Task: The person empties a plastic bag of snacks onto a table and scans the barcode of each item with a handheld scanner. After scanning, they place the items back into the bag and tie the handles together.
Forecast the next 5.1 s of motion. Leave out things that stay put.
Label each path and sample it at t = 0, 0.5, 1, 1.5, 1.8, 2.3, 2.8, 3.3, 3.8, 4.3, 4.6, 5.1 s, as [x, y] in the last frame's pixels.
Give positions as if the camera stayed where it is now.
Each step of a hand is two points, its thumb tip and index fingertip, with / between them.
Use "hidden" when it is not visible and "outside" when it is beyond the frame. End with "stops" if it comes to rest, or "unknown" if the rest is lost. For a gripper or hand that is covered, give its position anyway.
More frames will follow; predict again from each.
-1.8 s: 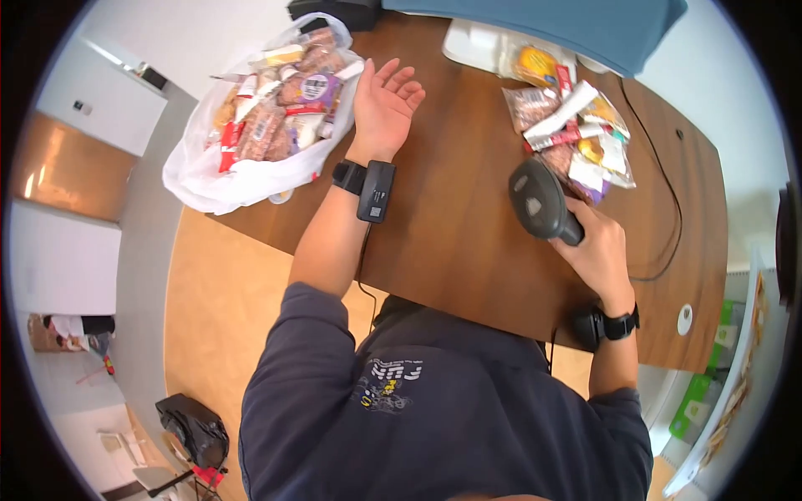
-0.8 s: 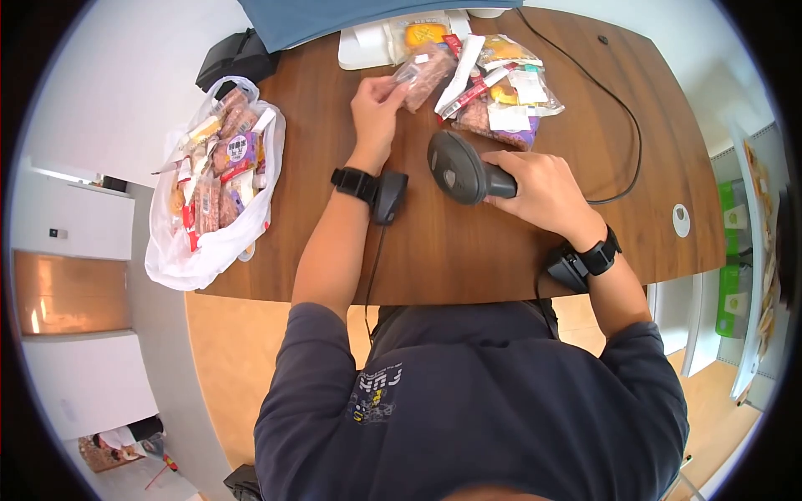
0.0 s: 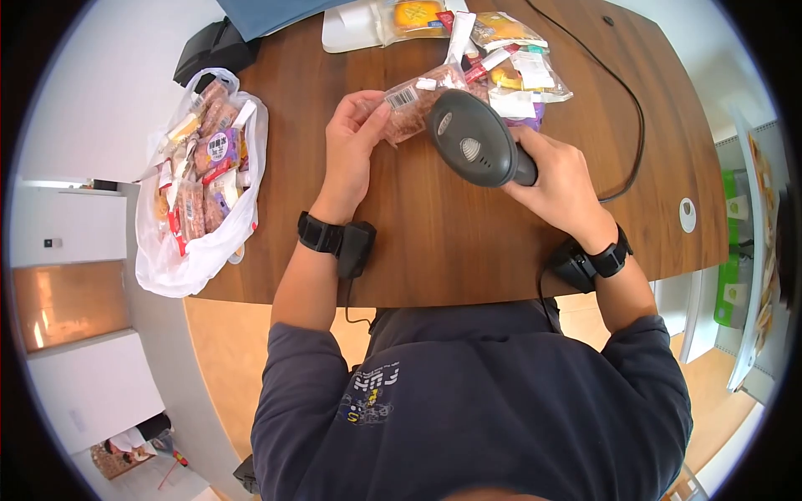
black handheld barcode scanner: [480, 143] [467, 164] [461, 178] [466, 162] [466, 164] [465, 162] [526, 92] [533, 88] [515, 101] [486, 128] [481, 135] [471, 157]
clear packet of brown snack: [416, 101] [300, 58] [189, 131] stops
pair of red and white stick sachets: [470, 53] [470, 53] [470, 53] [470, 53] [470, 53] [440, 54] [443, 77] [439, 63] [383, 29] [191, 117] [209, 109] [210, 116]
left hand: [384, 106]/[382, 95] [267, 100]/[276, 90] [181, 156]/[199, 126] [383, 97]/[366, 83] [445, 97]/[420, 60] [434, 76]/[432, 54] [426, 80]/[451, 95] [418, 73]/[450, 88] [362, 50]/[401, 49] [183, 119]/[193, 111] [197, 111]/[209, 105] [236, 88]/[266, 67]
right hand: [501, 174]/[502, 138] [492, 191]/[484, 154] [491, 200]/[478, 165] [494, 187]/[491, 152] [493, 186]/[490, 153] [492, 186]/[489, 152] [527, 134]/[542, 103] [527, 128]/[545, 104] [510, 142]/[529, 120] [502, 165]/[507, 136] [499, 172]/[500, 136] [496, 184]/[490, 145]

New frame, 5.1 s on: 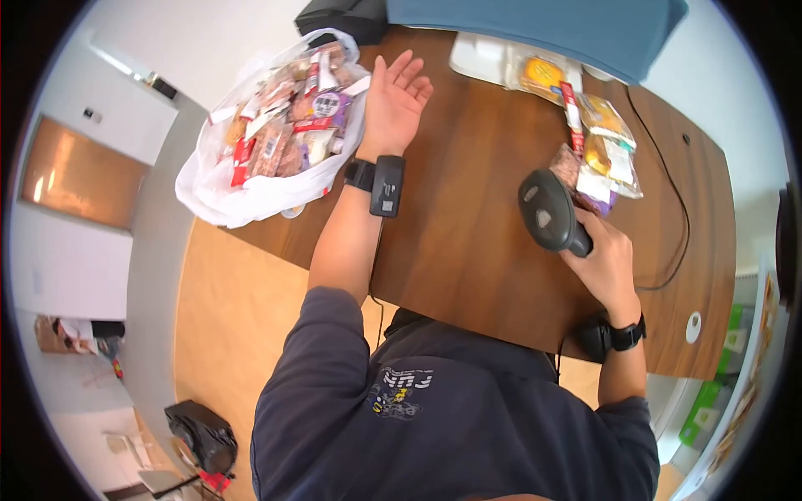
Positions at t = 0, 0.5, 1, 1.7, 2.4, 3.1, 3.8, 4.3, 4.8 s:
black handheld barcode scanner: [553, 215] [556, 219] [562, 214] [585, 195] [565, 208] [555, 219] [549, 220] [540, 228] [538, 232]
purple and clear snack packet with white label: [585, 182] [585, 182] [581, 187] [523, 190] [511, 141] [525, 158] [401, 63] [236, 60] [297, 68]
left hand: [373, 60]/[405, 56] [525, 133]/[525, 126] [555, 192]/[572, 161] [528, 190]/[542, 152] [491, 120]/[526, 152] [509, 135]/[532, 174] [362, 74]/[409, 66] [234, 73]/[198, 75] [318, 64]/[300, 51]
right hand: [563, 245]/[571, 212] [568, 248]/[575, 218] [572, 241]/[578, 214] [586, 226]/[601, 202] [572, 237]/[583, 209] [567, 249]/[575, 217] [561, 249]/[566, 218] [554, 259]/[561, 227] [555, 255]/[561, 225]

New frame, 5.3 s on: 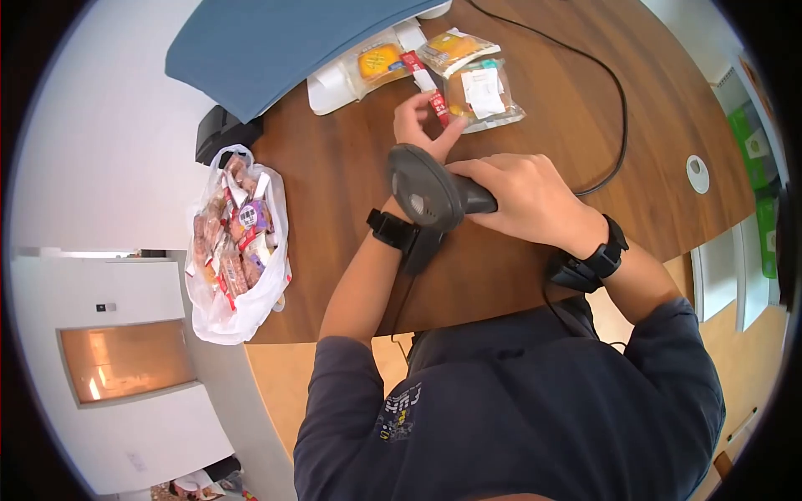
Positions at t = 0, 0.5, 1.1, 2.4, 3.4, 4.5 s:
black handheld barcode scanner: [435, 190] [436, 191] [441, 181] [447, 200] [445, 202] [455, 167]
clear pastry packet with white label and teal edge: [482, 95] [488, 102] [413, 205] [339, 142] [211, 283] [214, 292]
red and white stick sachet: [426, 85] [426, 85] [426, 85] [426, 85] [426, 85] [403, 122]
left hand: [466, 124]/[429, 97] [501, 125]/[483, 90] [412, 201]/[392, 156] [351, 164]/[315, 148] [205, 262]/[191, 267] [392, 141]/[403, 134]
right hand: [471, 203]/[460, 173] [472, 205]/[458, 175] [475, 198]/[459, 163] [479, 215]/[460, 184] [475, 217]/[458, 188] [481, 183]/[475, 154]

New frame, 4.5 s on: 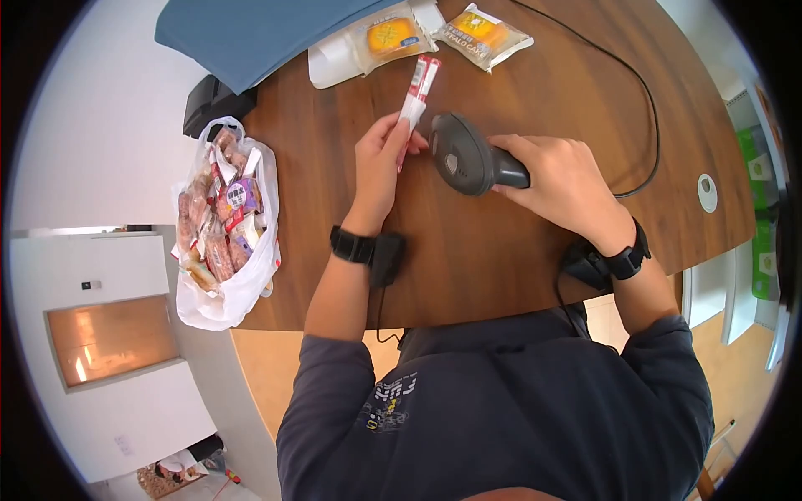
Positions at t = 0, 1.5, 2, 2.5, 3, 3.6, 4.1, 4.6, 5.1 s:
black handheld barcode scanner: [474, 158] [458, 174] [458, 180] [459, 180] [475, 155] [482, 127] [465, 159] [454, 181] [452, 196]
red and white stick sachet: [416, 103] [255, 141] [191, 264] hidden hidden hidden hidden hidden hidden
yellow cake packet: [484, 36] [484, 36] [484, 36] [484, 36] [484, 36] [494, 43] [360, 138] [368, 137] [391, 139]
left hand: [403, 122]/[414, 116] [266, 169]/[265, 156] [190, 258]/[193, 253] [230, 227]/[210, 220] [429, 88]/[411, 78] [503, 65]/[467, 21] [333, 152]/[361, 127] [331, 152]/[370, 123] [346, 153]/[386, 125]
right hand: [501, 179]/[497, 147] [489, 199]/[480, 164] [491, 204]/[480, 169] [490, 202]/[481, 167] [501, 179]/[503, 147] [504, 159]/[504, 123] [494, 187]/[488, 147] [487, 205]/[472, 166] [487, 215]/[473, 182]

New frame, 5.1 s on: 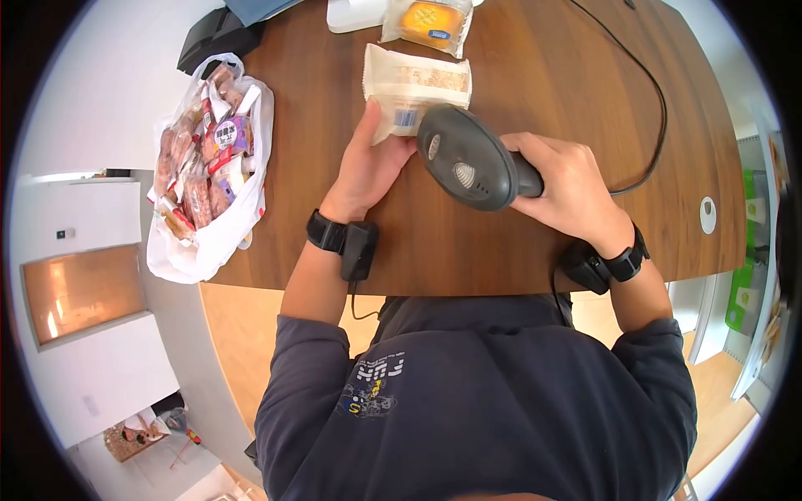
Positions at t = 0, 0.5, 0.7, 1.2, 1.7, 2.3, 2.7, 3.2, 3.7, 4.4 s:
black handheld barcode scanner: [476, 160] [475, 161] [471, 164] [468, 177] [463, 184] [471, 175] [482, 151] [499, 120] [503, 112] [531, 50]
yellow cake packet: [416, 90] [370, 78] [293, 82] [159, 203] [172, 212] stops
yellow cake packet: [430, 21] [430, 21] [430, 21] [430, 21] [430, 21] [437, 20] [413, 11] [405, 80] stops
left hand: [368, 94]/[412, 75] [344, 96]/[385, 69] [296, 100]/[300, 70] [177, 186]/[145, 206] [212, 166]/[167, 167] [466, 37]/outside [427, 19]/[394, 1] [356, 74]/[406, 54] [362, 70]/[410, 50] [363, 74]/[406, 55]
right hand: [508, 187]/[502, 149] [501, 189]/[491, 150] [501, 193]/[490, 154] [499, 203]/[483, 167] [494, 199]/[483, 165] [513, 192]/[503, 159] [514, 173]/[511, 139] [527, 151]/[530, 115] [520, 147]/[527, 113] [533, 82]/[552, 52]

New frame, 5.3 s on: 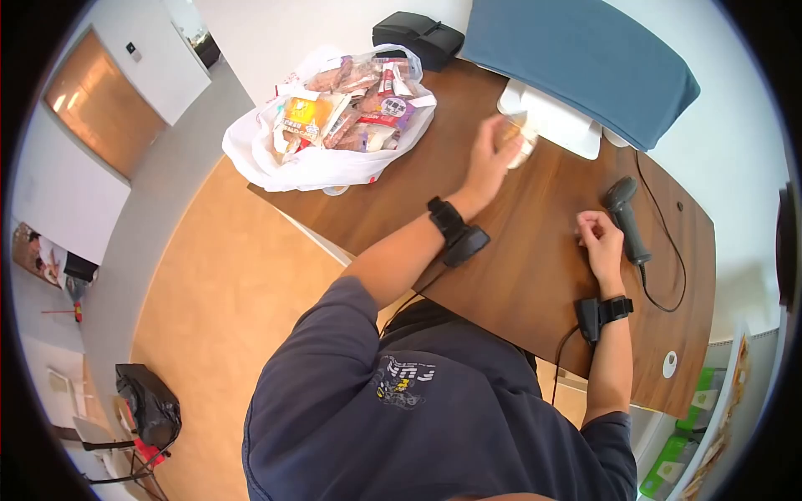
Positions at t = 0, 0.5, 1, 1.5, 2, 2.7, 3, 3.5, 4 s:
black handheld barcode scanner: [625, 215] [625, 215] [625, 215] [625, 215] [625, 215] [625, 215] [625, 215] [538, 141] [611, 190]
yellow cake packet: [516, 138] [393, 96] [386, 94] [387, 100] [388, 105] [382, 145] [379, 146] [367, 144] [379, 146]
white plastic bag of snacks: [332, 123] [332, 123] [332, 123] [334, 133] [348, 121] [358, 134] [374, 132] stops
left hand: [521, 137]/[506, 116] [402, 108]/[402, 79] [414, 113]/[400, 81] unknown
right hand: [580, 219]/[579, 220] [571, 224]/[569, 224] [499, 154]/[501, 149] [419, 80]/[427, 97] [435, 143]/[447, 157] [424, 216]/[425, 243] [450, 205]/[460, 218] [526, 160]/[531, 129] [588, 204]/[597, 168]

